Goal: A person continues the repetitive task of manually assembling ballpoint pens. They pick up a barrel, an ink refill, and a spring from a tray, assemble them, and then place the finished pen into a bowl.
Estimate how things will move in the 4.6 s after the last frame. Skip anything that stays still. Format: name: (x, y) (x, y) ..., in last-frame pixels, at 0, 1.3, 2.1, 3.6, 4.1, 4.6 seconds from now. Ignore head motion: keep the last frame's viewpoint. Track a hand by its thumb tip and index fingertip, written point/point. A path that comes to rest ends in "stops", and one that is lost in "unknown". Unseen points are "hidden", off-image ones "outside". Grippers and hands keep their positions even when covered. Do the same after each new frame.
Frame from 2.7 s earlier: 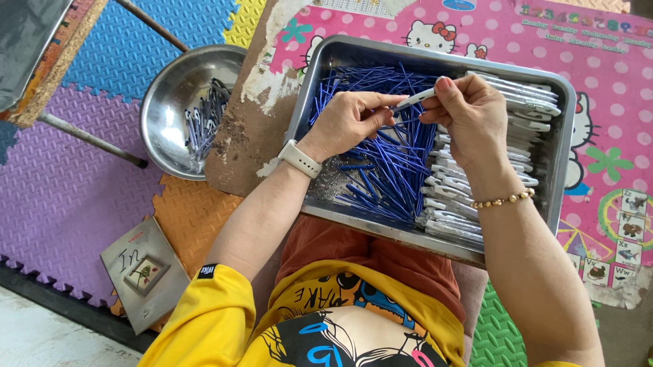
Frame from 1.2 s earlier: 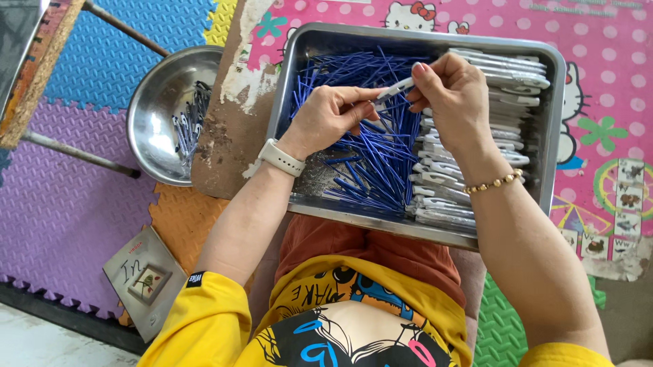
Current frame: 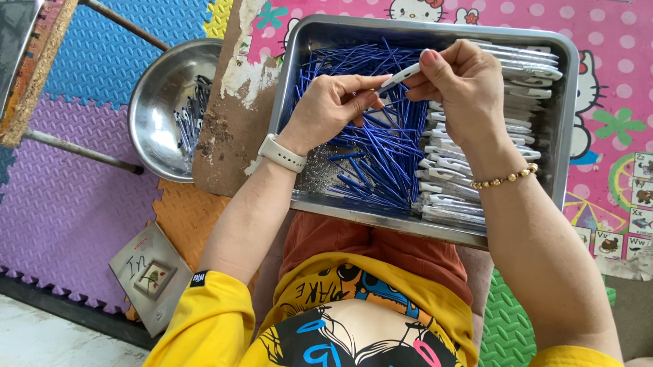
right hand: (422, 55)/(426, 68) (422, 57)/(434, 79) (422, 62)/(426, 69) (422, 60)/(426, 68) (421, 57)/(428, 76) (421, 59)/(425, 76)

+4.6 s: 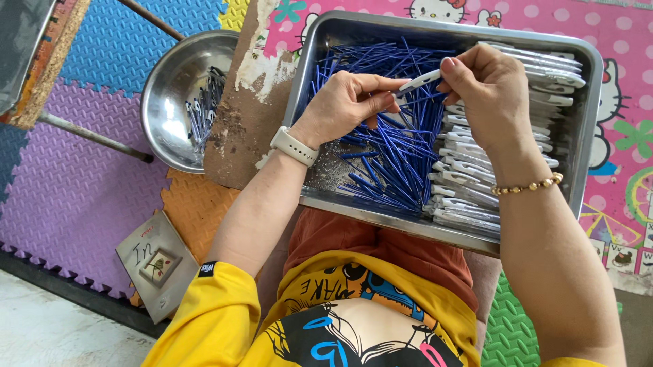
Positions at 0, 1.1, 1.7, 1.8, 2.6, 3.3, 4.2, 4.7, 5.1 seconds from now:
white pen barrel: (420, 81) (420, 83) (420, 81) (421, 82) (384, 97) (238, 52) hidden hidden hidden
white pen barrel: hidden hidden hidden hidden hidden hidden hidden (426, 74) (393, 37)
left hand: (393, 99)/(409, 82) (393, 100)/(410, 83) (392, 100)/(409, 83) (393, 101)/(409, 83) (374, 101)/(377, 99) (239, 51)/(245, 30) (389, 79)/(389, 63) (407, 93)/(419, 69) (372, 64)/(380, 57)
right hand: (443, 59)/(444, 76) (440, 64)/(444, 76) (441, 65)/(445, 76) (443, 64)/(446, 76) (429, 87)/(425, 81) (479, 59)/(474, 57) (483, 65)/(486, 65) (444, 62)/(460, 64) (403, 111)/(407, 103)

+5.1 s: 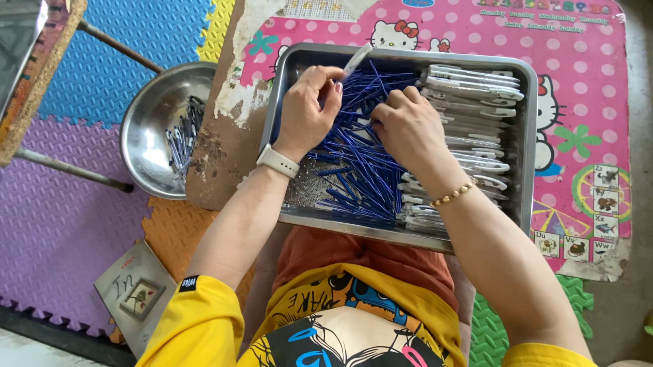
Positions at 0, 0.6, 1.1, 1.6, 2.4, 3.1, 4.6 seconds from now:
white pen barrel: (355, 61) (345, 56) (353, 67) (352, 65) (366, 79) (372, 92) (366, 82)
blue ink refill: hidden hidden hidden (372, 103) (418, 79) (419, 76) (394, 80)
left hand: (339, 85)/(345, 78) (327, 77)/(335, 73) (337, 83)/(340, 88) (338, 81)/(342, 83) (347, 91)/(355, 91) (352, 101)/(359, 94) (348, 93)/(354, 87)
right hand: (373, 126)/(375, 118) (376, 124)/(377, 117) (368, 123)/(377, 116) (376, 110)/(382, 114) (399, 86)/(395, 82) (404, 89)/(398, 84) (406, 84)/(394, 87)

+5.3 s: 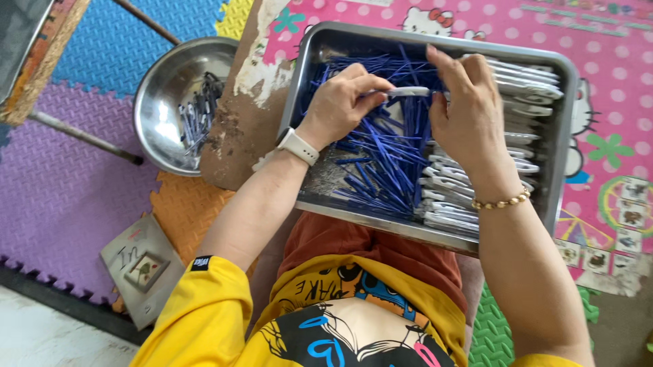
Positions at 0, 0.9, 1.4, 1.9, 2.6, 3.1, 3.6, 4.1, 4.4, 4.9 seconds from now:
white pen barrel: (406, 92) (392, 66) (401, 76) (405, 80) (401, 85) (409, 83) (414, 79) (231, 46) hidden hidden
left hand: (385, 94)/(393, 86) (374, 78)/(379, 70) (380, 86)/(388, 77) (381, 86)/(390, 80) (380, 90)/(389, 86) (388, 92)/(395, 85) (391, 90)/(399, 80) (211, 65)/(218, 50) (179, 68)/(169, 54) (409, 77)/(414, 57)
right hand: (443, 96)/(430, 50) (390, 103)/(398, 98) (430, 79)/(428, 73) (434, 80)/(432, 74) (429, 76)/(430, 79) (442, 76)/(435, 76) (443, 66)/(441, 74) (491, 83)/(492, 77) (473, 100)/(477, 91) (489, 84)/(500, 79)

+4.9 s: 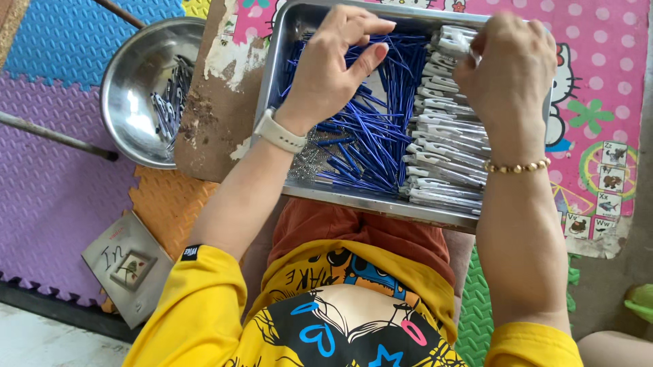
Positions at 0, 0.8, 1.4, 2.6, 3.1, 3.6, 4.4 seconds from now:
white pen barrel: hidden (302, 23) (337, 12) (387, 57) (361, 20) (374, 42) (381, 58)
blue ink refill: hidden hidden hidden hidden hidden (440, 33) (417, 41)
left hand: (386, 50)/(391, 27) (317, 20)/(323, 21) (328, 28)/(344, 5) (371, 66)/(389, 54) (347, 34)/(365, 16) (359, 49)/(377, 41) (366, 61)/(385, 59)
right hand: (470, 54)/(481, 48) (314, 167)/(299, 146) (349, 105)/(341, 95) (403, 50)/(404, 46) (353, 125)/(365, 113) (469, 19)/(483, 10) (441, 26)/(449, 28)

